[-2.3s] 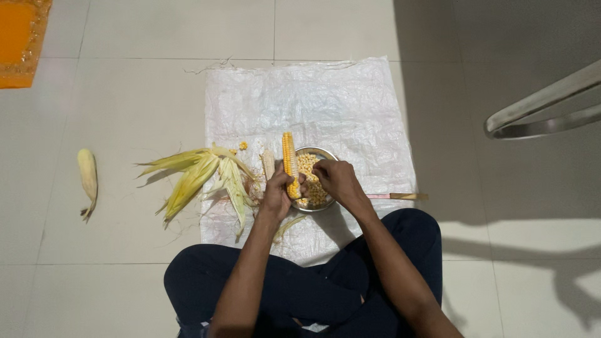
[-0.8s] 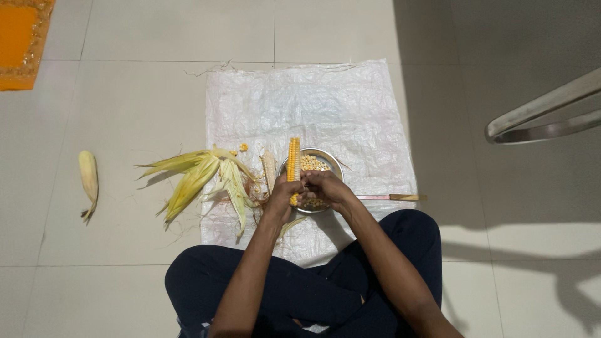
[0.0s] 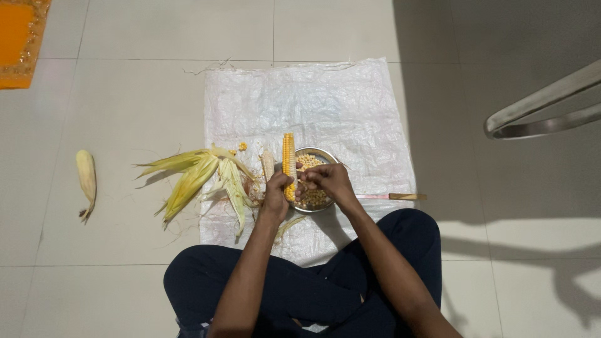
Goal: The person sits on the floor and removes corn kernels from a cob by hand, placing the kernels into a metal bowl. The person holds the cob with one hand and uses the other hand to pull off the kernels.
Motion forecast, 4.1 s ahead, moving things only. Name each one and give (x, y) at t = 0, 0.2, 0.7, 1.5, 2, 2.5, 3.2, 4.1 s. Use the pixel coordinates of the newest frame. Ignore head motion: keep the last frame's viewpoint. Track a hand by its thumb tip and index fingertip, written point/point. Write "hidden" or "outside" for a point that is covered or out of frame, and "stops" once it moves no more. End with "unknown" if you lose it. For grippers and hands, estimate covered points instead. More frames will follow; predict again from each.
left hand: (289, 178)/(299, 165) (290, 179)/(300, 166) (287, 178)/(297, 166) (302, 176)/(300, 169) (301, 177)/(294, 166) (302, 178)/(296, 168) (301, 183)/(310, 171) (293, 173)/(302, 169)
right hand: (309, 175)/(305, 171) (312, 177)/(307, 172) (319, 173)/(308, 161) (310, 173)/(311, 166) (307, 177)/(308, 168) (321, 163)/(317, 157) (269, 198)/(262, 191) (303, 173)/(299, 167)

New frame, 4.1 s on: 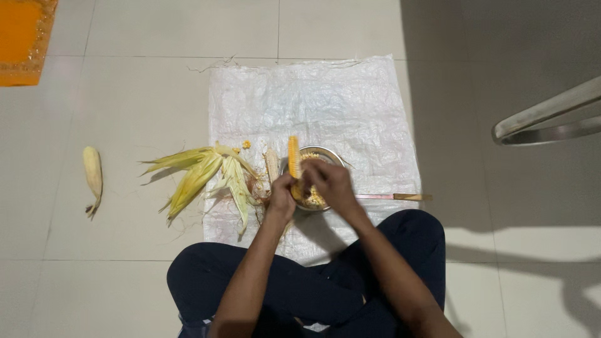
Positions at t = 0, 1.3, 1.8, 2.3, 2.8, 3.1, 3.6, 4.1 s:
left hand: (296, 170)/(305, 166) (282, 172)/(294, 158) (284, 172)/(295, 160) (290, 173)/(299, 159) (289, 175)/(297, 160) (291, 174)/(298, 157) (299, 176)/(302, 166) (308, 175)/(309, 171)
right hand: (306, 170)/(302, 165) (321, 174)/(314, 166) (317, 184)/(315, 173) (319, 181)/(314, 170) (321, 183)/(312, 174) (323, 176)/(315, 169) (311, 175)/(306, 175) (313, 174)/(305, 176)

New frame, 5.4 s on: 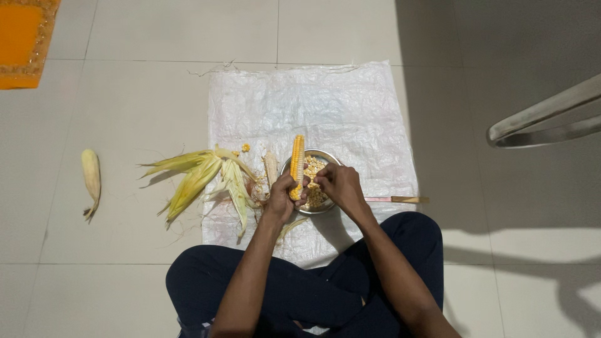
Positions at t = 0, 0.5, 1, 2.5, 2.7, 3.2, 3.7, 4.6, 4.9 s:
left hand: (294, 180)/(306, 165) (300, 182)/(305, 167) (312, 178)/(312, 172) (304, 184)/(305, 164) (304, 187)/(303, 166) (310, 184)/(308, 171) (306, 186)/(303, 171) (296, 184)/(305, 170) (296, 183)/(298, 163)
right hand: (317, 179)/(319, 176) (320, 182)/(316, 179) (311, 179)/(304, 185) (311, 182)/(304, 182) (311, 183)/(303, 183) (310, 182)/(305, 186) (309, 185)/(303, 185) (312, 177)/(306, 183) (314, 176)/(309, 184)

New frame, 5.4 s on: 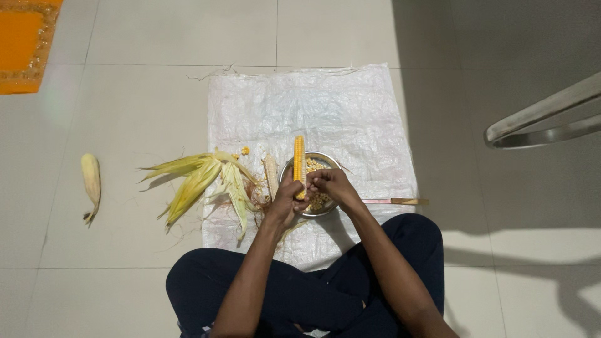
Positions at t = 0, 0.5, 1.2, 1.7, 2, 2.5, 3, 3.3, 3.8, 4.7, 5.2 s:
partly shelled yellow corn cob: (300, 168) (298, 167) (304, 168) (301, 167) (299, 166) (296, 164) (294, 164) (295, 166) (290, 165) stops
left hand: (304, 186)/(303, 163) (310, 182)/(298, 162) (307, 192)/(303, 164) (301, 181)/(296, 161) (304, 189)/(300, 162) (297, 171)/(298, 162) (297, 174)/(281, 163) (299, 175)/(288, 163) (295, 173)/(288, 160) (291, 174)/(294, 165) (290, 173)/(295, 166)
right hand: (316, 180)/(309, 178) (310, 181)/(304, 186) (313, 180)/(311, 187) (309, 183)/(301, 187) (308, 181)/(302, 186) (310, 178)/(304, 183) (305, 190)/(302, 188) (310, 194)/(303, 188) (301, 189)/(299, 191) (305, 185)/(301, 190) (315, 184)/(313, 179)

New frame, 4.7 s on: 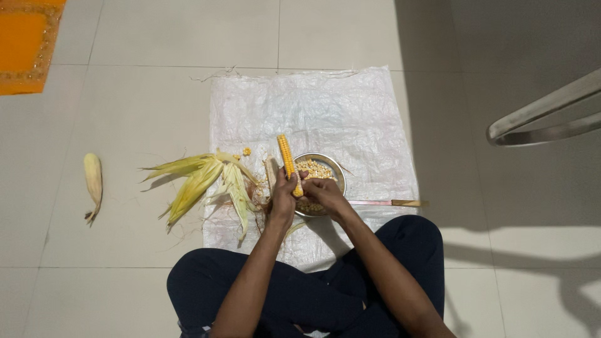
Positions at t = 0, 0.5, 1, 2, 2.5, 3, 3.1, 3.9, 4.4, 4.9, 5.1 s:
right hand: (306, 185)/(302, 190) (316, 183)/(314, 179) (333, 184)/(318, 172) (305, 193)/(303, 189) (301, 194)/(304, 191) (309, 189)/(303, 181) (308, 191)/(303, 179) (308, 185)/(302, 180) (305, 190)/(300, 180) (305, 188)/(303, 180) (313, 182)/(313, 176)

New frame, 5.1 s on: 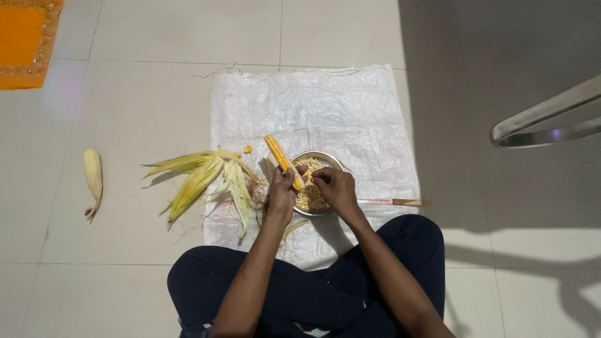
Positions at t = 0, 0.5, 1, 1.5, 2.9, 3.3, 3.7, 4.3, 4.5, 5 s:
partly shelled yellow corn cob: (285, 162) (288, 164) (291, 165) (295, 165) (298, 174) (311, 186) stops
left hand: (291, 168)/(294, 164) (298, 171)/(296, 165) (299, 172)/(298, 165) (295, 170)/(301, 164) (299, 178)/(305, 173) (316, 184)/(315, 174) (316, 184)/(312, 183) (318, 185)/(310, 180) stops
right hand: (316, 180)/(315, 175) (303, 190)/(301, 179) (311, 182)/(305, 176) (316, 177)/(317, 175) (319, 176)/(317, 170) (322, 162)/(317, 157) (325, 163)/(322, 157) (325, 164)/(319, 160) stops

